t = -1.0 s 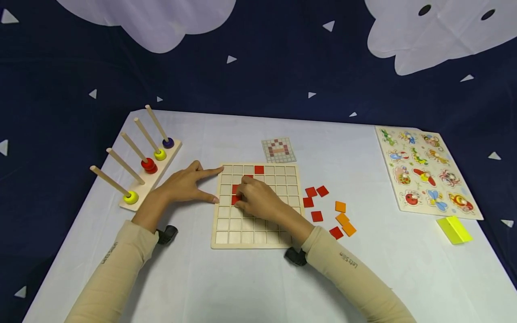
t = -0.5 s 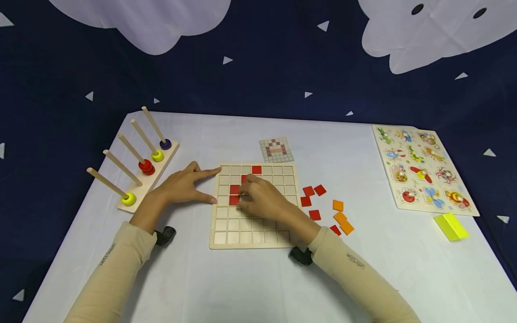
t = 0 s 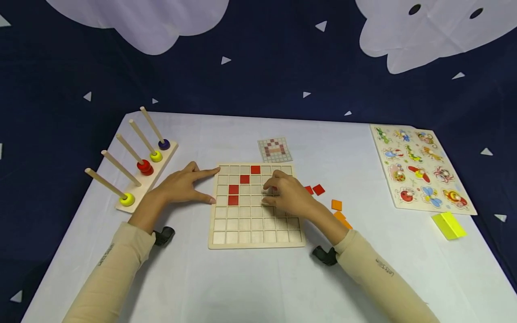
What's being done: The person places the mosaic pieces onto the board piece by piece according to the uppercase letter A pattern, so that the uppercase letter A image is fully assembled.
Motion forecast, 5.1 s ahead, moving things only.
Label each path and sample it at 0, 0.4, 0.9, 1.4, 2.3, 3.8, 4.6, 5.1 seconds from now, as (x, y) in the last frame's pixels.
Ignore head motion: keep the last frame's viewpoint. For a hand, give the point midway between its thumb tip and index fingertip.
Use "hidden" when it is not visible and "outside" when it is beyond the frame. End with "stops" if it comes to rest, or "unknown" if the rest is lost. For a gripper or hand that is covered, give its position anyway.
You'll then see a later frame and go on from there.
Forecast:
red square mosaic tile: (333, 230) (333, 230) (333, 230) (333, 230) (332, 231) (293, 222) (267, 219) (253, 216)
right hand: (264, 196) (292, 192) (319, 202) (333, 226) (335, 235) (297, 226) (270, 223) (258, 220)

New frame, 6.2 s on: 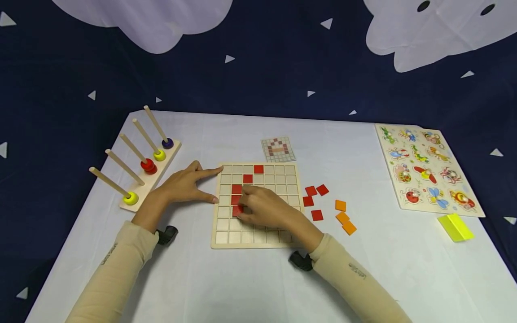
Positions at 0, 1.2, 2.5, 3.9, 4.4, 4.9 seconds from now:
red square mosaic tile: (317, 215) (317, 215) (316, 216) (304, 203) (287, 190) (279, 181)
right hand: (240, 214) (243, 211) (319, 219) (307, 207) (290, 192) (283, 183)

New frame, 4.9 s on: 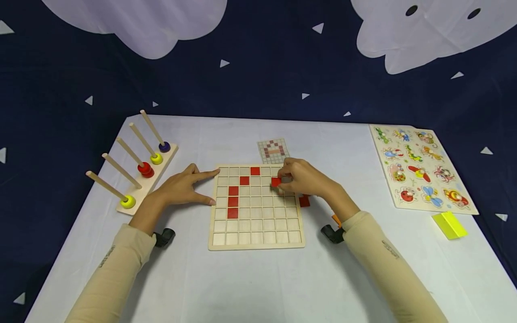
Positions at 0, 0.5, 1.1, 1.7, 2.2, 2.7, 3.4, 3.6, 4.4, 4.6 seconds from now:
right hand: (279, 184) (272, 181) (269, 181) (268, 183) (272, 180) (298, 183) (319, 194) (320, 195) (321, 193) (312, 191)

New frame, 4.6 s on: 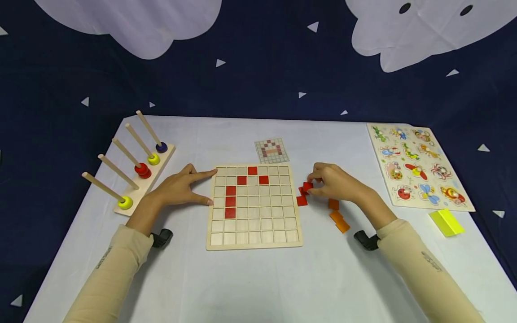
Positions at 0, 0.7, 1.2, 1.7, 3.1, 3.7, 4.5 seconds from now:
red square mosaic tile: (308, 187) (282, 186) (275, 188) stops
right hand: (309, 189) (283, 190) (276, 192) (275, 192) (293, 185) (306, 190) (311, 195)

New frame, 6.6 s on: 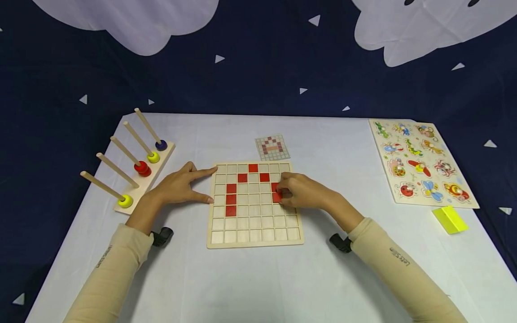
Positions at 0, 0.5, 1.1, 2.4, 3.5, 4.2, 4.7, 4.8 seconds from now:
red square mosaic tile: hidden hidden hidden (303, 200) (291, 205) (279, 207) stops
right hand: (279, 198) (279, 200) (280, 200) (304, 203) (293, 208) (281, 210) stops

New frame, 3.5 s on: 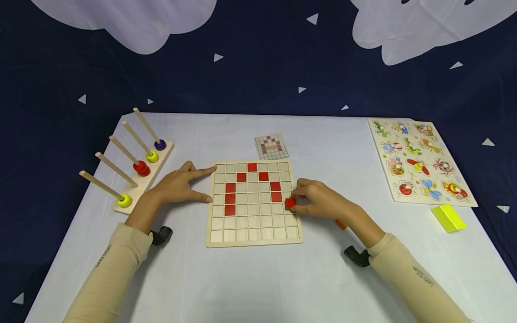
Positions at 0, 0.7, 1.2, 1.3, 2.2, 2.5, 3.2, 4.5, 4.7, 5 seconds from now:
red square mosaic tile: (290, 204) (278, 206) stops
orange square mosaic tile: hidden (334, 199) (334, 199) (334, 199) (334, 199) (334, 199) (334, 199) (310, 195) (302, 195) (285, 196)
right hand: (292, 207) (280, 209) (279, 210) (279, 211) (300, 203) (323, 201) (336, 202) (312, 199) (304, 198) (287, 199)

